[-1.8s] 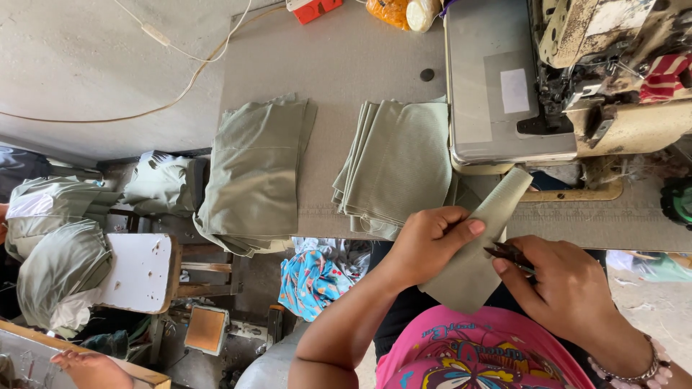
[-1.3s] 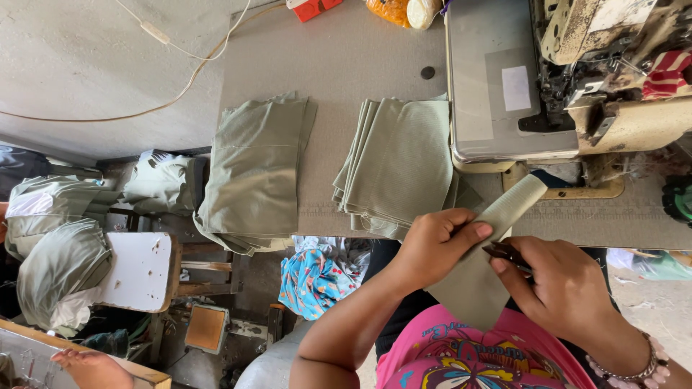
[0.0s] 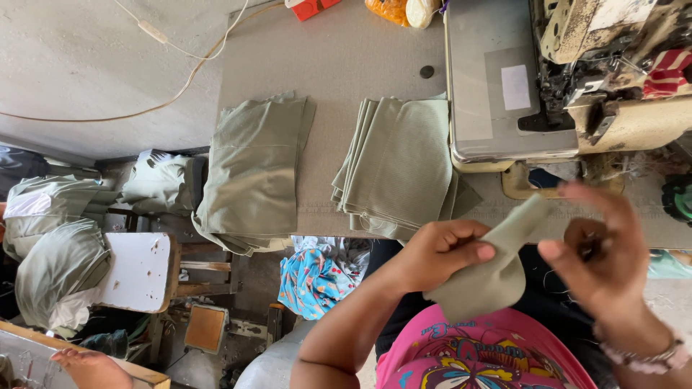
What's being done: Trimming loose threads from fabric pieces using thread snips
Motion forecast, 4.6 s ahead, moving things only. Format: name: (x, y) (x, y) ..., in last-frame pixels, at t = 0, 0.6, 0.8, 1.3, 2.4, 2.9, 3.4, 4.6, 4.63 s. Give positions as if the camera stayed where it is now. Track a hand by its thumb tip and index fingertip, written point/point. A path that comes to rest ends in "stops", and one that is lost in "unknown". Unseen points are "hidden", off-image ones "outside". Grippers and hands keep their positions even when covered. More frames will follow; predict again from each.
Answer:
black thread snips: (589, 247) (536, 235) (534, 235) (549, 253) (539, 250) (530, 242) (543, 261) (526, 248) (526, 248)
sage green fabric piece: (489, 268) (490, 259) (489, 259) (495, 254) (486, 261) stops
left hand: (492, 250)/(499, 250) (489, 223)/(464, 242) (489, 224)/(472, 244) (493, 227)/(489, 240) (488, 223)/(465, 243) (489, 225)/(466, 244) stops
right hand: (547, 245)/(572, 193) (521, 239)/(529, 228) (521, 239)/(529, 224) (525, 259)/(530, 241) (514, 253)/(523, 239) (512, 243)/(521, 236) (518, 264)/(529, 248) (508, 247)/(519, 244) (508, 247)/(519, 244)

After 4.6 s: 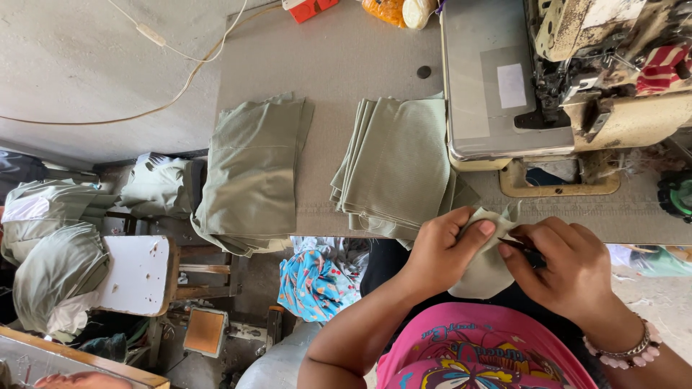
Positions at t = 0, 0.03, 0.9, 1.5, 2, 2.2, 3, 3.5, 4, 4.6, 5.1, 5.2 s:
black thread snips: (523, 245) (523, 246) (520, 248) (527, 261) (519, 248) (519, 248) (526, 252) (518, 248) (520, 257) stops
sage green fabric piece: (487, 257) (487, 257) (485, 258) (485, 257) (486, 256) (487, 256) (487, 248) (486, 250) (494, 244) (485, 252) (492, 246) (492, 246)

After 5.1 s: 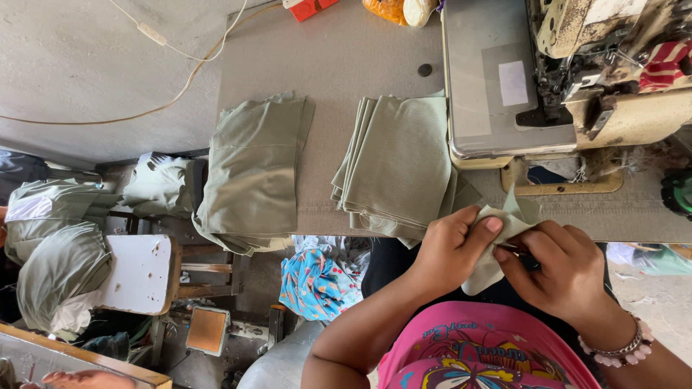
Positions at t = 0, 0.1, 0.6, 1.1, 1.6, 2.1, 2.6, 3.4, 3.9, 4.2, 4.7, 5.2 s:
black thread snips: (519, 252) (519, 252) (545, 257) (565, 249) (568, 249) (521, 294) (641, 272) (537, 244) (532, 248) (533, 248) (533, 250) (528, 243)
sage green fabric piece: (493, 244) (493, 244) (488, 247) (494, 254) (488, 265) (482, 264) (487, 264) (494, 227) (499, 228) (499, 225) stops
left hand: (497, 221)/(468, 243) (498, 224)/(469, 244) (492, 214)/(463, 236) (498, 220)/(471, 239) (507, 234)/(489, 248) (501, 223)/(489, 240) (493, 231)/(480, 252) (486, 224)/(458, 243) (492, 229)/(458, 246) (490, 227)/(454, 243) stops
right hand: (500, 246)/(515, 248) (501, 248)/(514, 248) (507, 247)/(505, 235) (527, 251)/(518, 257) (533, 256)/(544, 268) (513, 269)/(519, 262) (559, 219)/(572, 251) (522, 251)/(530, 229) (514, 254)/(522, 237) (517, 252)/(527, 236) (517, 256)/(526, 242) (513, 250)/(520, 237)

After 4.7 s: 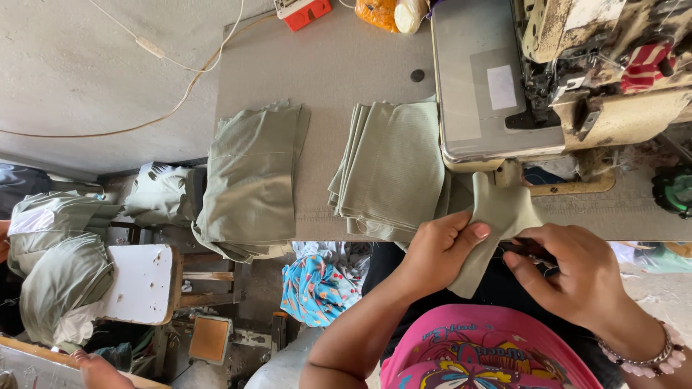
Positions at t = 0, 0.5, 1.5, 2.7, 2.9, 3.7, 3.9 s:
black thread snips: (528, 250) (522, 243) (518, 244) (517, 247) (515, 246) (513, 248) (521, 255)
sage green fabric piece: (495, 224) (492, 221) (486, 232) (485, 235) (486, 236) (490, 238) (492, 227)

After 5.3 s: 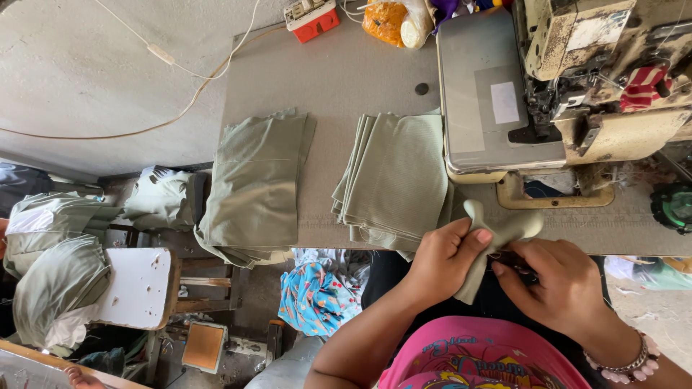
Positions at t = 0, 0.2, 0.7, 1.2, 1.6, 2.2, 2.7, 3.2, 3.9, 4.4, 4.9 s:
black thread snips: (512, 260) (515, 263) (512, 262) (518, 275) (511, 265) (526, 282) (507, 265) (545, 286) (537, 266) (534, 274) (537, 274)
right hand: (498, 264)/(511, 256) (501, 265)/(506, 253) (498, 264)/(508, 255) (504, 281)/(516, 270) (498, 266)/(506, 257) (509, 286)/(521, 275) (494, 265)/(504, 256) (512, 281)/(522, 266) (507, 259)/(503, 257) (502, 271)/(491, 279) (510, 265)/(513, 283)

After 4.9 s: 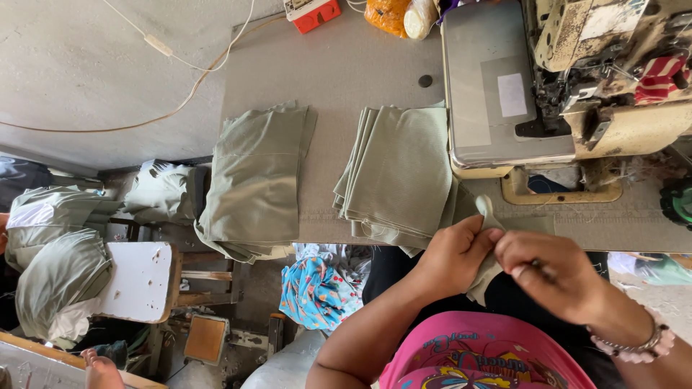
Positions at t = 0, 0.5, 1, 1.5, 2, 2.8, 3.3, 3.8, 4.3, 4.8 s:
black thread snips: (542, 270) (537, 256) (515, 296) (555, 286) (252, 108) (521, 222) (467, 248) (452, 239) stops
sage green fabric piece: (493, 251) (499, 265) (497, 249) (469, 307) (228, 171) (234, 189) stops
sage green fabric piece: (403, 166) (403, 166) (403, 166) (403, 166) (403, 166) (404, 167) (415, 208) (424, 223) (429, 225) (431, 225)
left hand: (498, 233)/(473, 250) (506, 295)/(478, 277) (498, 276)/(467, 278) (379, 298)/(382, 292) (182, 201)/(162, 200) (416, 211)/(401, 210) (396, 210)/(368, 194) (406, 217)/(405, 200) (418, 222)/(411, 183) (421, 222)/(413, 183)
right hand: (514, 262)/(516, 279) (504, 269)/(490, 239) (486, 297)/(514, 298) (521, 296)/(540, 309) (256, 108)/(248, 99) (483, 224)/(474, 199) (450, 261)/(445, 221) (443, 251)/(453, 235) (444, 247)/(453, 237) (449, 245)/(458, 238)

